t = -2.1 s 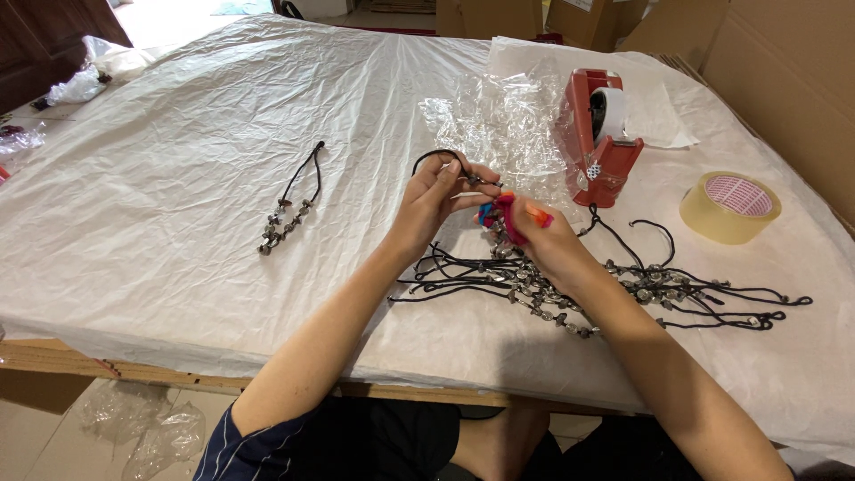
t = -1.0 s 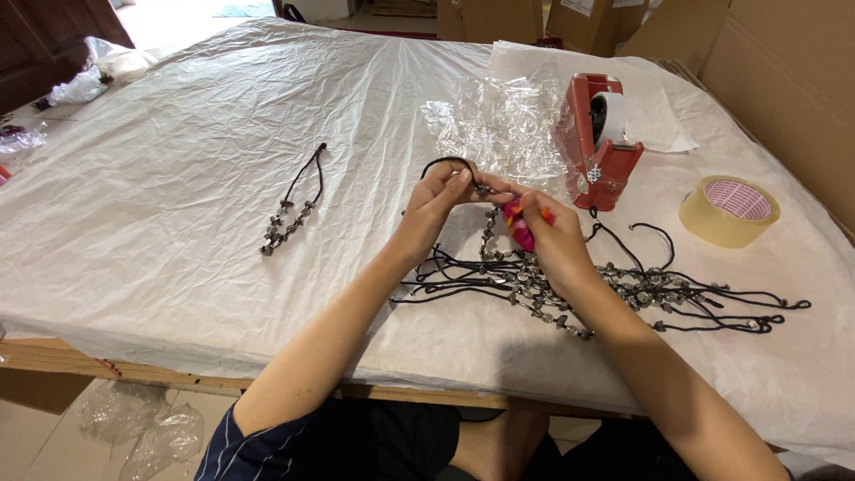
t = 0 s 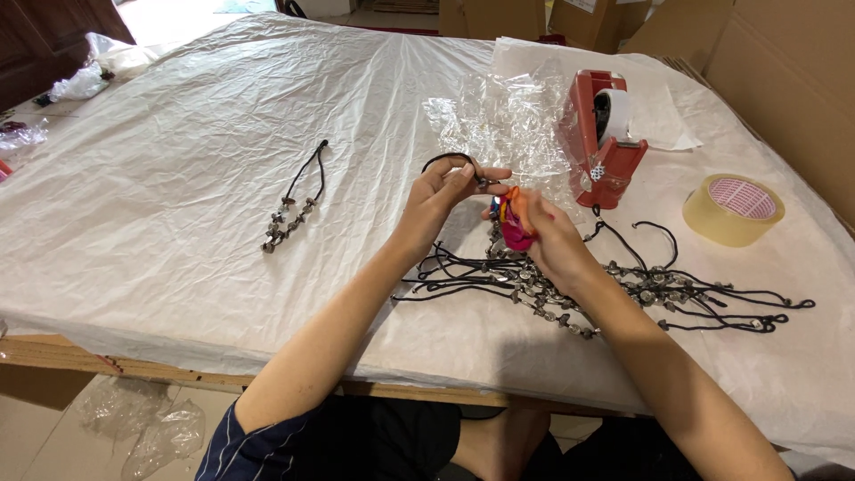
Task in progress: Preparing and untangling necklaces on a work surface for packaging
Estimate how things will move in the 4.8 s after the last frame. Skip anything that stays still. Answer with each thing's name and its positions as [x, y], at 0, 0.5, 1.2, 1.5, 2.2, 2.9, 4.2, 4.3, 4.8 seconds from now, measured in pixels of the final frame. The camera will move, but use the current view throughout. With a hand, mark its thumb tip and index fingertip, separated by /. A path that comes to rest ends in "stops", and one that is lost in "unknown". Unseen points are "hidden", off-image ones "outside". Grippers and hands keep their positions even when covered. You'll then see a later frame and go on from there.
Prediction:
black cord necklace with silver beads: [496, 234] [505, 236] [505, 240] [500, 234] [497, 213] [485, 209] [495, 211] stops
multicolored cloth: [513, 219] [516, 229] [518, 233] [516, 239] [514, 241] [512, 242] [528, 233] [526, 232] [524, 219]
left hand: [472, 165]/[484, 169] [474, 165]/[486, 169] [504, 202]/[506, 188] [503, 198]/[502, 184] [494, 186]/[491, 174] [472, 165]/[470, 155] [464, 164]/[470, 167] [458, 162]/[468, 167] [492, 186]/[472, 172]
right hand: [530, 183]/[491, 192] [493, 223]/[496, 209] [495, 213]/[495, 221] [489, 237]/[488, 225] [486, 228]/[485, 242] [487, 245]/[481, 230] [518, 194]/[502, 220] [520, 195]/[499, 212] [534, 187]/[511, 197]

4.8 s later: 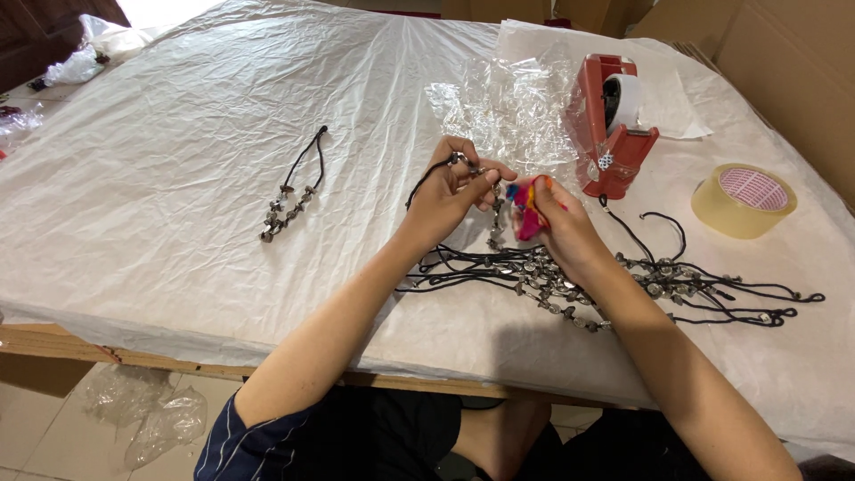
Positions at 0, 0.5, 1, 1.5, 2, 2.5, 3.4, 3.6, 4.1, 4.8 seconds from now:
black cord necklace with silver beads: [497, 203] [499, 184] [507, 190] [506, 198] [509, 193] [507, 186] [493, 197] [493, 200] [506, 203] [503, 205]
multicolored cloth: [529, 207] [516, 216] [518, 211] [524, 218] [522, 222] [522, 218] [525, 217] [528, 220] [546, 202] [519, 229]
left hand: [497, 173]/[476, 158] [509, 182]/[487, 167] [512, 188]/[485, 172] [509, 196]/[504, 173] [508, 191]/[517, 180] [500, 181]/[506, 173] [487, 193]/[499, 194] [504, 206]/[500, 198] [499, 200]/[494, 191] [500, 194]/[492, 186]
right hand: [540, 174]/[516, 184] [511, 209]/[499, 200] [499, 206]/[505, 229] [522, 188]/[504, 219] [507, 202]/[498, 224] [506, 210]/[503, 232] [514, 224]/[508, 229] [510, 221]/[503, 227] [536, 195]/[516, 204] [503, 245]/[503, 246]

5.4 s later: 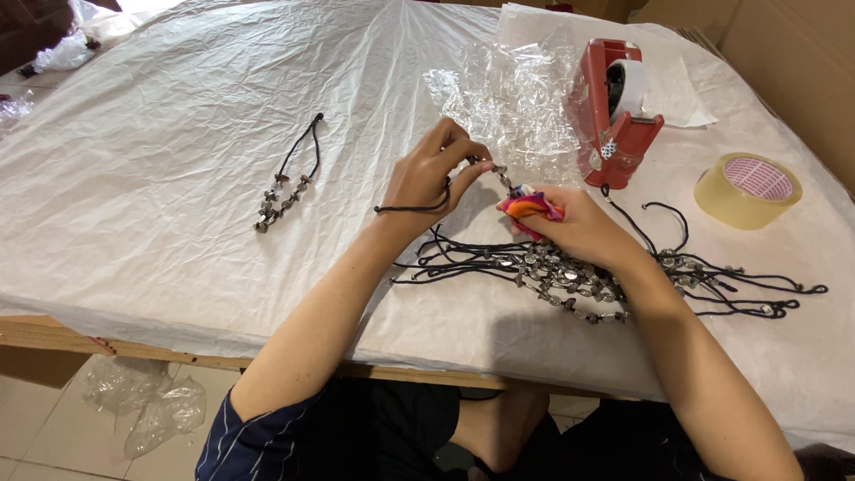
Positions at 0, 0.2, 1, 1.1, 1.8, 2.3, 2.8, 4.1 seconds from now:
black cord necklace with silver beads: [502, 176] [496, 166] [488, 155] [487, 157] [486, 169] [491, 161] [495, 163] [411, 115]
multicolored cloth: [530, 210] [535, 207] [549, 185] [549, 183] [559, 169] [520, 189] [523, 199] [532, 188]
left hand: [489, 162]/[485, 156] [484, 154]/[478, 149] [474, 137]/[467, 136] [476, 138]/[469, 139] [488, 149]/[482, 151] [480, 142]/[487, 149] [486, 147]/[489, 152] [375, 102]/[384, 104]
right hand: [516, 216]/[506, 218] [517, 214]/[508, 211] [536, 171]/[515, 178] [546, 180]/[532, 182] [559, 175]/[580, 142] [531, 191]/[509, 160] [512, 195]/[506, 203] [521, 188]/[516, 185]

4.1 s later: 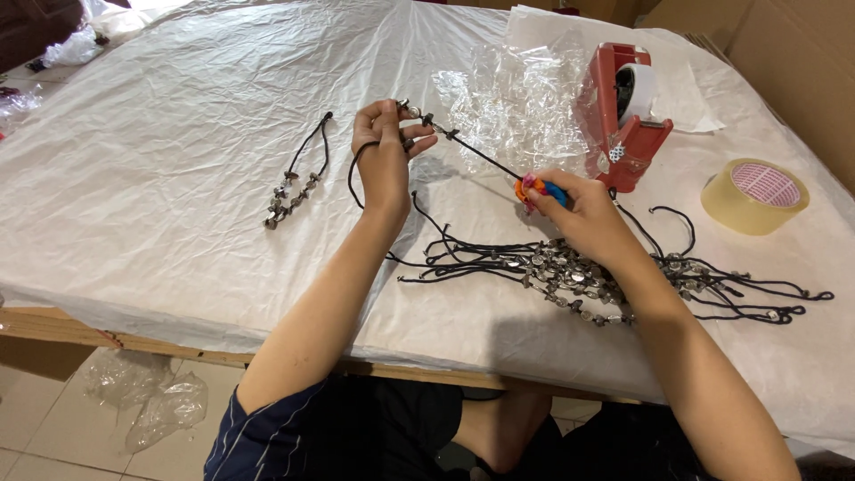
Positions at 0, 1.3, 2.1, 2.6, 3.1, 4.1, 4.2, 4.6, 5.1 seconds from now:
black cord necklace with silver beads: [421, 118] [441, 113] [507, 155] [552, 159] [550, 142] [557, 235] [557, 235] [536, 235] [535, 235]
multicolored cloth: [540, 192] [684, 200] stops
left hand: [385, 104]/[394, 106] [422, 104]/[425, 106] [400, 104]/[429, 125] [377, 100]/[396, 113] [377, 86]/[379, 76] [450, 120]/[457, 101] [469, 134]/[480, 114] [520, 195]/[520, 179] [518, 194]/[523, 183]
right hand: [529, 193]/[524, 190] [530, 216]/[521, 187] [741, 143]/[743, 131] [781, 154]/[784, 140] [783, 157]/[789, 147] [753, 125]/[768, 128] [689, 126]/[702, 128] [526, 194]/[518, 179] [523, 195]/[526, 180]

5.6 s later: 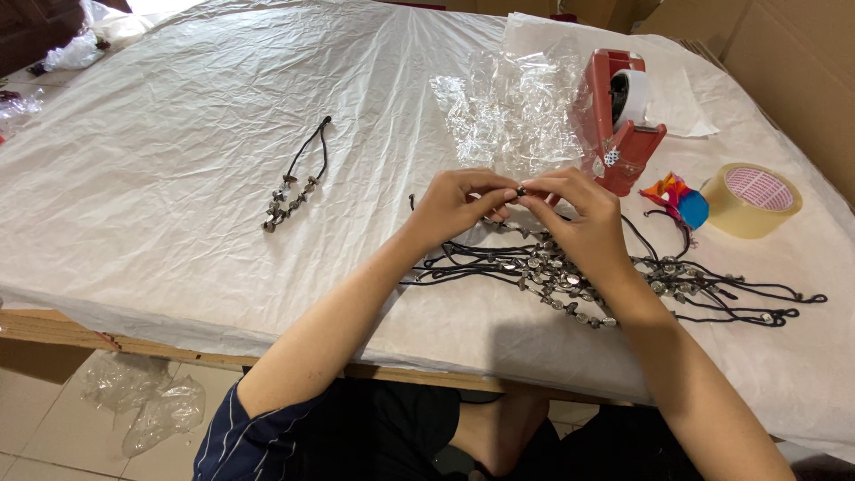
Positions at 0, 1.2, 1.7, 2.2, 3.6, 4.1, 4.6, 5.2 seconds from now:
black cord necklace with silver beads: [530, 234] [529, 233] [527, 233] [522, 230] [553, 233] [551, 178] [545, 167] [501, 154]
left hand: [510, 194]/[518, 186] [518, 201]/[522, 187] [519, 205]/[521, 183] [516, 187]/[520, 171] [517, 222]/[518, 221] [506, 200]/[503, 184] [489, 180]/[501, 158] [448, 156]/[448, 148]
right hand: [518, 196]/[520, 186] [526, 194]/[531, 187] [528, 200]/[528, 188] [526, 190]/[525, 180] [660, 134]/[659, 128] [741, 123]/[744, 115] [718, 128]/[716, 133] [661, 134]/[668, 126]

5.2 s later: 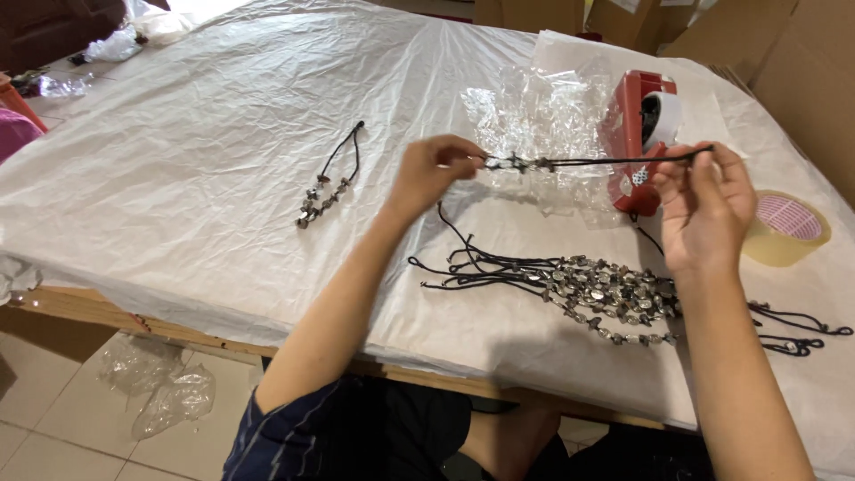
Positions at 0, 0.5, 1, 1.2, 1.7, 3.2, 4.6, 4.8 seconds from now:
black cord necklace with silver beads: [534, 164] [324, 197] [274, 194] [277, 202] [307, 171] [304, 192] stops
black cord necklace with silver beads: hidden hidden hidden hidden hidden hidden [606, 278] [609, 260]
left hand: [482, 163]/[483, 156] [296, 216]/[283, 204] [266, 224]/[265, 215] [262, 216]/[261, 204] [345, 183]/[328, 160] [335, 156]/[337, 151] [537, 264]/[534, 256] [549, 259]/[548, 246]
right hand: [696, 154]/[703, 147] [444, 145]/[457, 135] [355, 107]/[367, 89] [384, 114]/[387, 100] [580, 273]/[574, 241] [664, 270]/[651, 261] [575, 269]/[572, 260] [577, 241]/[576, 233]

